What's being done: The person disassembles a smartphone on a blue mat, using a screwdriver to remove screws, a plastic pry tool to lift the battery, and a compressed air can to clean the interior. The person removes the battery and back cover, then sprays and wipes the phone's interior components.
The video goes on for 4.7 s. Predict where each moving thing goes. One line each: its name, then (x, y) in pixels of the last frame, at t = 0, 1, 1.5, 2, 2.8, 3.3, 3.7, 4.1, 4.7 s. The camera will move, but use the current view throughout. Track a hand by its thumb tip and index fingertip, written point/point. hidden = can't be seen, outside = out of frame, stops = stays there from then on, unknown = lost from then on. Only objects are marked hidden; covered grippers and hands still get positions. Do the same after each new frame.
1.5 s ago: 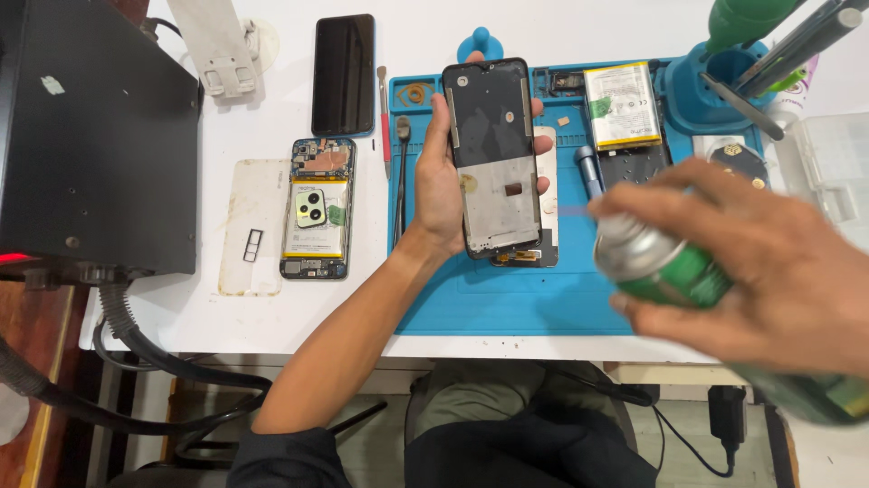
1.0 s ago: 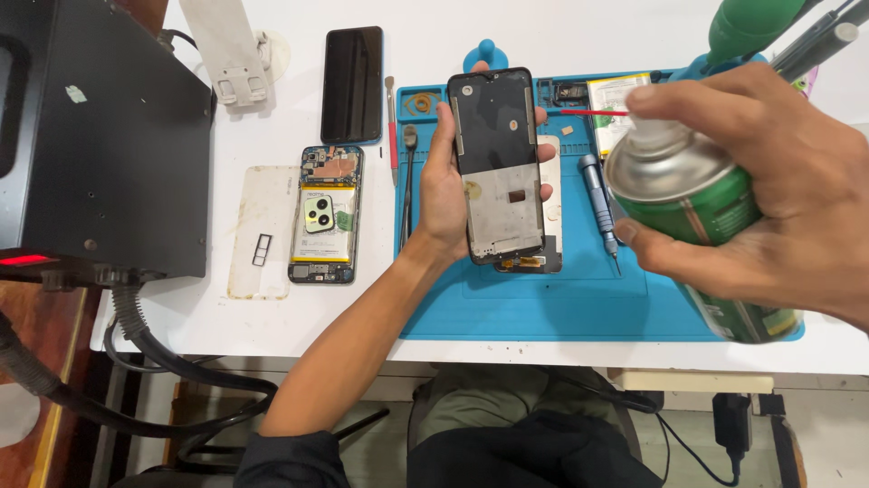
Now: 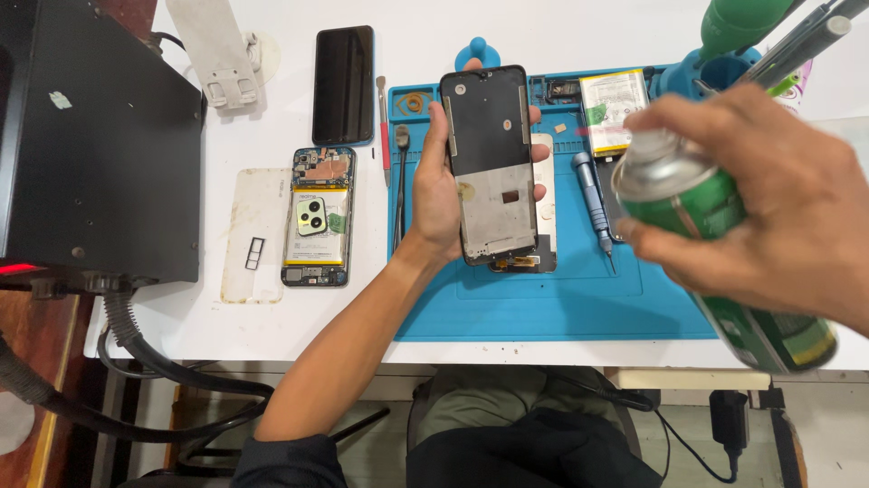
black and silver phone frame: (490, 164) (477, 154) (468, 138) (468, 137) (466, 143) (472, 137) (475, 141) (483, 145) (416, 117)
green spray can with red straw: (720, 251) (667, 207) (640, 270) (648, 281) (626, 27) (596, 22) (573, 18) (553, 14) (553, 14)
left hand: (431, 104)/(505, 78) (405, 104)/(454, 52) (401, 103)/(442, 38) (397, 98)/(441, 40) (393, 91)/(436, 33) (403, 88)/(447, 35) (411, 89)/(455, 39) (420, 92)/(466, 41) (352, 52)/(406, 6)
right hand: (635, 229)/(642, 118) (618, 217)/(699, 100) (587, 263)/(632, 153) (577, 262)/(582, 158) outside unknown

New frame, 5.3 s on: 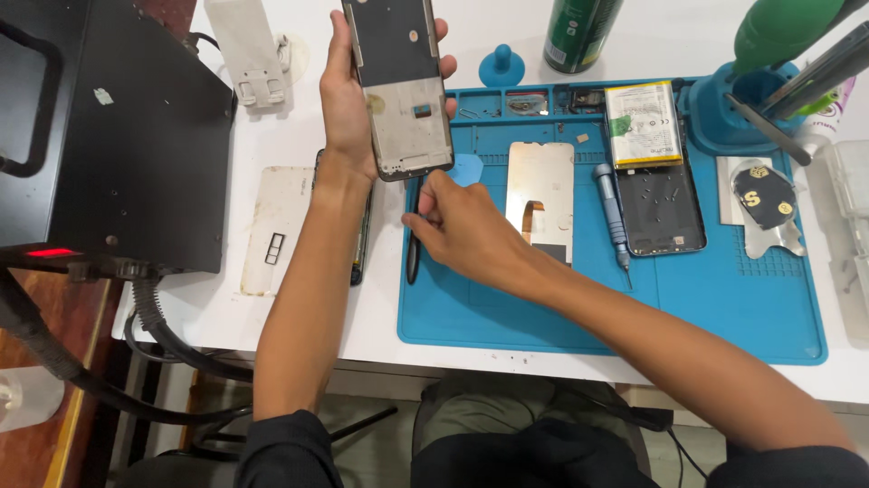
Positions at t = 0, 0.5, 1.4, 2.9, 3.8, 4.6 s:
black and silver phone frame: (402, 79) (372, 80) (432, 89) (455, 114) (512, 165) (532, 186)
black cleaning brush: (414, 228) (456, 220) (564, 165) (578, 187) (613, 102) (602, 139)
left hand: (330, 17)/(421, 12) (285, 30)/(378, 2) (351, 65)/(397, 12) (393, 58)/(474, 33) (470, 95)/(526, 75) (500, 106)/(562, 86)
right hand: (408, 228)/(431, 218) (462, 249)/(479, 201) (585, 206)/(553, 166) (618, 198)/(579, 167) (649, 159)/(616, 135) (618, 164)/(585, 142)

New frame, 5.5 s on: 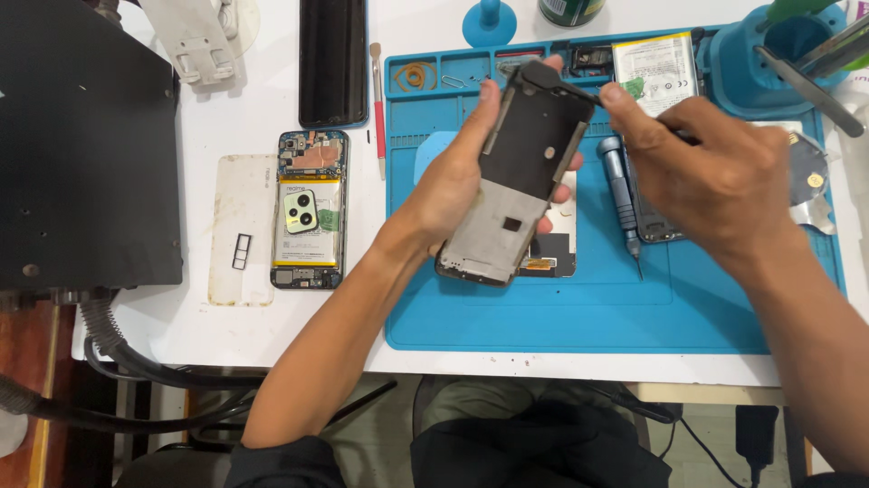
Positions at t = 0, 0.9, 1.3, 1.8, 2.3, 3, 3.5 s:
black and silver phone frame: (517, 176) (499, 170) (511, 171) (519, 180) (498, 165) (491, 146) (489, 142)
black cleaning brush: (604, 103) (575, 151) (570, 170) (612, 102) (540, 204) (531, 240) (532, 242)
left hand: (478, 86)/(550, 57) (469, 82)/(533, 53) (410, 78)/(547, 53) (430, 83)/(564, 64) (406, 70)/(517, 48) (430, 66)/(492, 25) (428, 67)/(487, 26)
right hand: (637, 124)/(605, 96) (597, 164)/(567, 133) (605, 168)/(566, 148) (633, 140)/(591, 115) (583, 216)/(530, 196) (592, 228)/(540, 227) (576, 248)/(531, 233)

